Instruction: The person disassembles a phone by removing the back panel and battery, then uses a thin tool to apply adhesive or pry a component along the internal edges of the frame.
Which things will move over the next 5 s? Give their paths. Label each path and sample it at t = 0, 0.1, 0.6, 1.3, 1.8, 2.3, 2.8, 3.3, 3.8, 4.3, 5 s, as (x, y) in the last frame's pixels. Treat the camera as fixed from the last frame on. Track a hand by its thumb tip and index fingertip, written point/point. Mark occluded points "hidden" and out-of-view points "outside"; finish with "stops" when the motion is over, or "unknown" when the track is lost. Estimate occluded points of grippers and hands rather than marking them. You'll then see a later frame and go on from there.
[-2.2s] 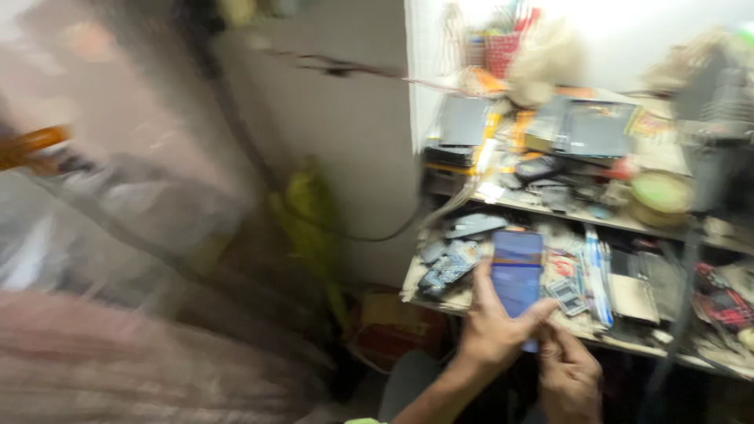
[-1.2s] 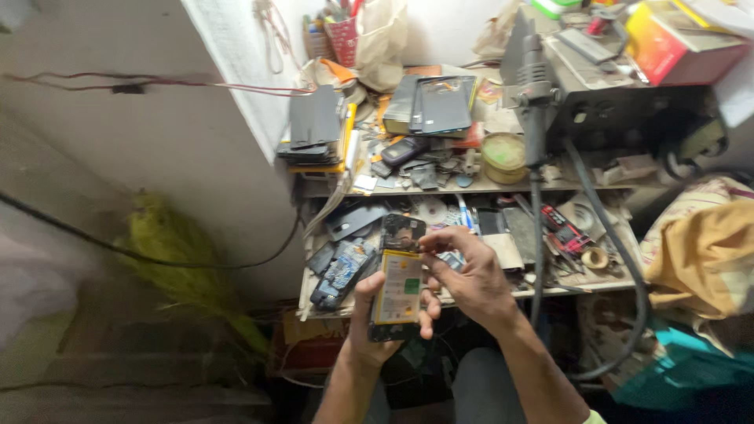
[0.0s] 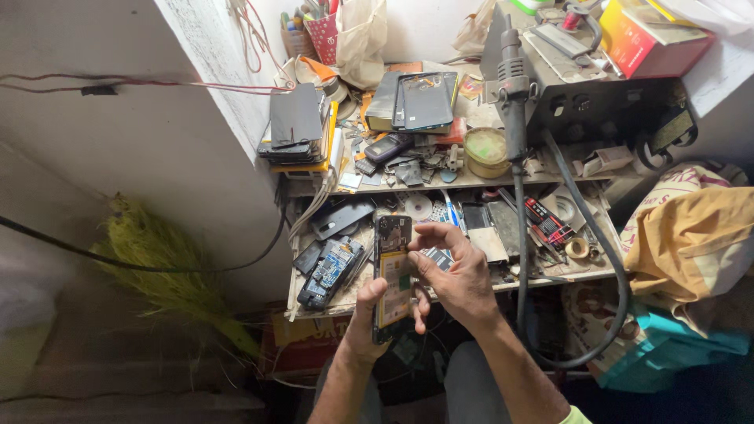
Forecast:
smartphone body frame: (392, 278) (393, 279) (397, 271) (420, 267) (419, 269) (417, 269) (408, 271) (408, 272) (412, 270) (419, 272) (380, 260)
yellow-edged phone battery: (395, 289) (395, 288) (400, 283) hidden hidden hidden hidden hidden hidden hidden (386, 270)
left hand: (377, 278)/(422, 271) (379, 276)/(421, 274) (394, 291)/(417, 255) (439, 304)/(411, 243) (435, 305)/(411, 242) (435, 306)/(414, 242) (418, 292)/(421, 243) (418, 294)/(417, 244) (428, 305)/(412, 245) (434, 311)/(411, 247) (355, 248)/(398, 225)
right hand: (415, 258)/(419, 231) (411, 257)/(417, 225) (414, 251)/(418, 235) (424, 250)/(430, 227) (424, 252)/(428, 228) (421, 250)/(430, 227) (420, 248)/(431, 225) (419, 248)/(433, 225) (421, 250)/(435, 225) (422, 252)/(434, 225) (424, 287)/(428, 272)

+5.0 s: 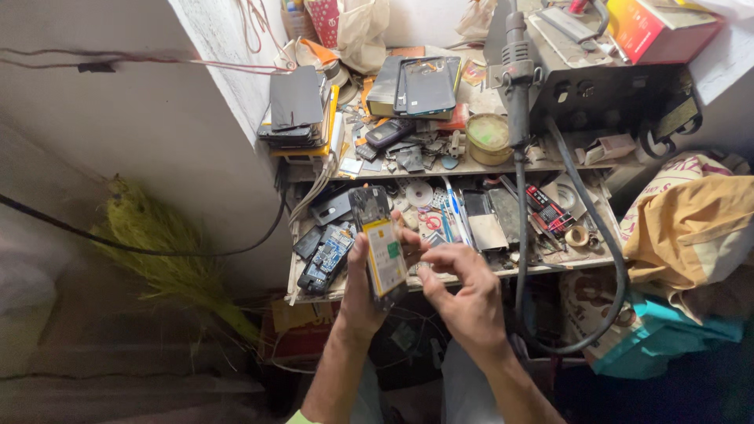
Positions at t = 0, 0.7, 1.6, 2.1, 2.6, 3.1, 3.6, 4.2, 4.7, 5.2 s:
smartphone body frame: (379, 245) (388, 246) (396, 235) (399, 234) (401, 234) (405, 234) (410, 236) (381, 237) (370, 246) (389, 255)
yellow-edged phone battery: (385, 256) (392, 253) hidden hidden hidden hidden hidden (442, 241) (428, 242) (430, 270)
left hand: (355, 232)/(398, 211) (375, 232)/(408, 228) (397, 226)/(411, 225) (407, 225)/(413, 225) (412, 226)/(411, 226) (411, 229)/(410, 229) (416, 231)/(419, 234) (378, 223)/(394, 221) (339, 228)/(395, 211) (372, 258)/(414, 253)
right hand: (423, 272)/(428, 257) (402, 293)/(403, 276) (415, 285)/(420, 260) (421, 281)/(424, 259) (421, 287)/(426, 256) (436, 282)/(435, 257) (422, 286)/(421, 264) (470, 252)/(470, 239) (446, 246)/(451, 236) (402, 230)/(404, 213)

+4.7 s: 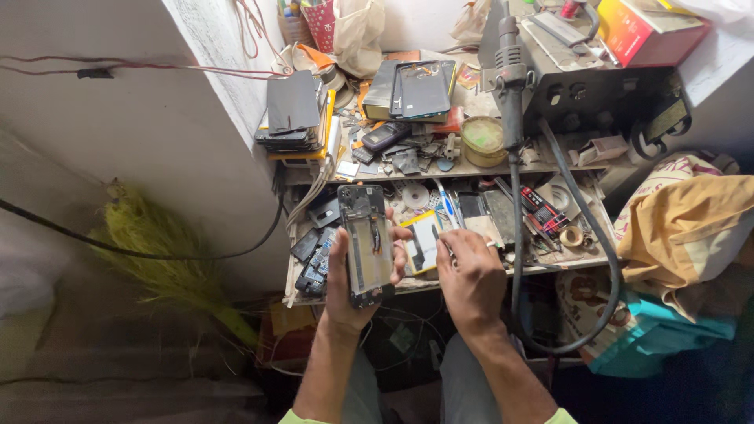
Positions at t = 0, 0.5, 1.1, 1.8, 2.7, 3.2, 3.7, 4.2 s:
smartphone body frame: (366, 245) (385, 254) (395, 252) (396, 252) (379, 254) (376, 246) (388, 239) (413, 219)
left hand: (335, 228)/(391, 211) (368, 257)/(409, 252) (392, 258)/(417, 230) (391, 262)/(415, 233) (347, 236)/(406, 244) (338, 229)/(398, 215) (365, 238)/(407, 215) (382, 230)/(399, 230)
right hand: (442, 245)/(446, 235) (397, 229)/(399, 213) (410, 230)/(412, 213) (411, 234)/(415, 210) (404, 240)/(404, 220) (402, 257)/(407, 247) (392, 299)/(399, 245) (412, 269)/(429, 224)

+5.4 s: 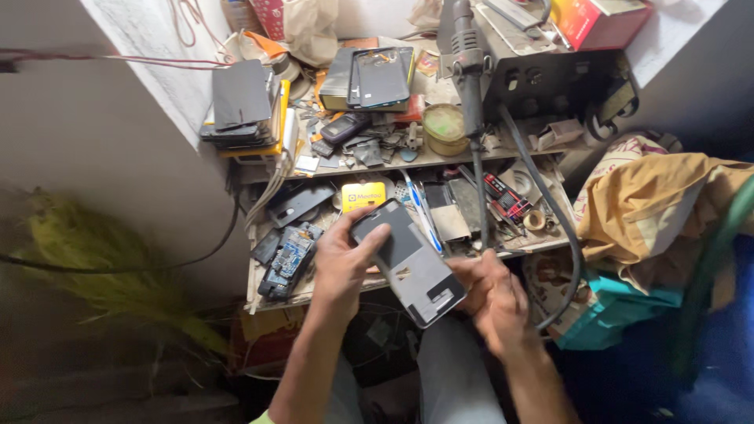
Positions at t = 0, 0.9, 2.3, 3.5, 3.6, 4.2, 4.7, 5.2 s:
smartphone body frame: (408, 263) (367, 278) (319, 338) (396, 304) (393, 303) (390, 302) (404, 303) (404, 311)
black and red glue tube: (504, 197) (509, 184) (457, 268) (414, 249) (409, 253) (401, 255) (437, 252) (408, 263)
left hand: (385, 228)/(379, 210) (348, 238)/(338, 211) (318, 247)/(318, 255) (365, 263)/(361, 256) (361, 260)/(359, 254) (357, 265)/(353, 258) (374, 270)/(368, 260) (372, 271)/(369, 264)
right hand: (495, 250)/(450, 258) (529, 200)/(528, 190) (477, 274)/(467, 267) (431, 261)/(429, 249) (420, 266)/(419, 249) (416, 271)/(418, 260) (457, 266)/(452, 256) (425, 279)/(428, 263)

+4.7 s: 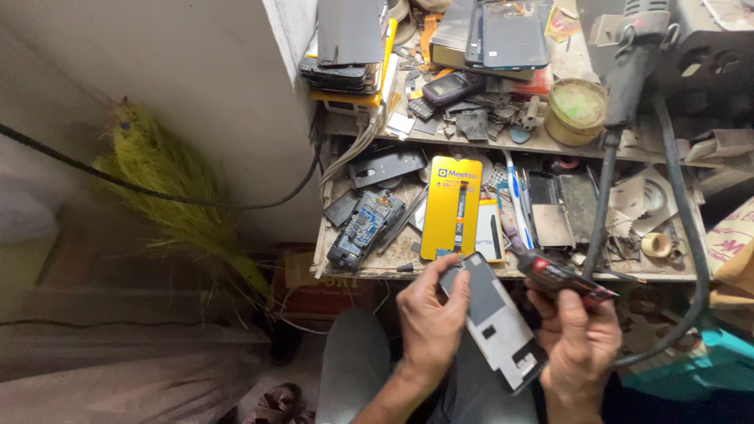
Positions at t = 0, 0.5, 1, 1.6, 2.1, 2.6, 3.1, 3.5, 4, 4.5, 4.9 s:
black and red glue tube: (565, 280) (521, 284) (517, 288) (515, 287) (519, 285) (520, 287) (522, 287) (524, 288) (525, 291) (527, 304) (536, 322)
right hand: (569, 294)/(565, 279) (525, 299)/(532, 280) (521, 302)/(529, 284) (520, 301)/(527, 284) (520, 300)/(529, 283) (520, 300)/(530, 284) (524, 299)/(533, 283) (524, 297)/(537, 282) (523, 302)/(540, 287) (530, 312)/(548, 300) (538, 333)/(555, 319)

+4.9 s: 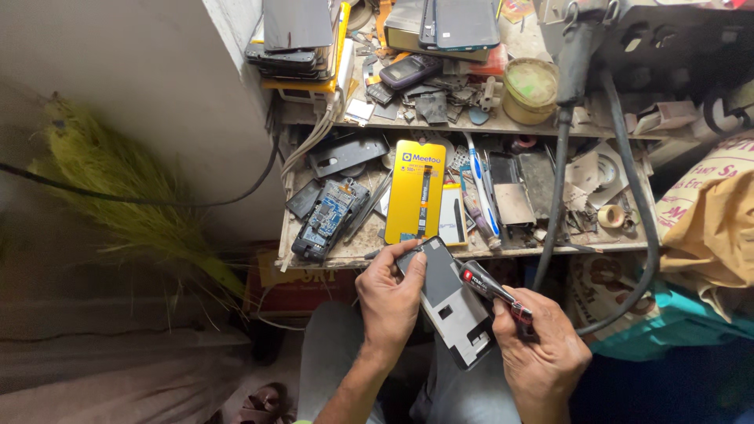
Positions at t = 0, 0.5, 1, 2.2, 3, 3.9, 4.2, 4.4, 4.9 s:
smartphone body frame: (448, 303) (448, 307) (446, 310) (442, 314) (433, 323) stops
black and red glue tube: (494, 292) (508, 322) (525, 349) (601, 383) (515, 316) (460, 284) stops
left hand: (421, 254)/(418, 244) (421, 258)/(418, 247) (422, 262)/(417, 250) (418, 270)/(411, 253) (393, 270)/(409, 237) (377, 272)/(411, 240) stops
right hand: (496, 302)/(511, 287) (512, 328)/(526, 317) (526, 360)/(544, 348) (608, 401)/(608, 386) (529, 331)/(514, 316) (464, 295)/(462, 284) stops

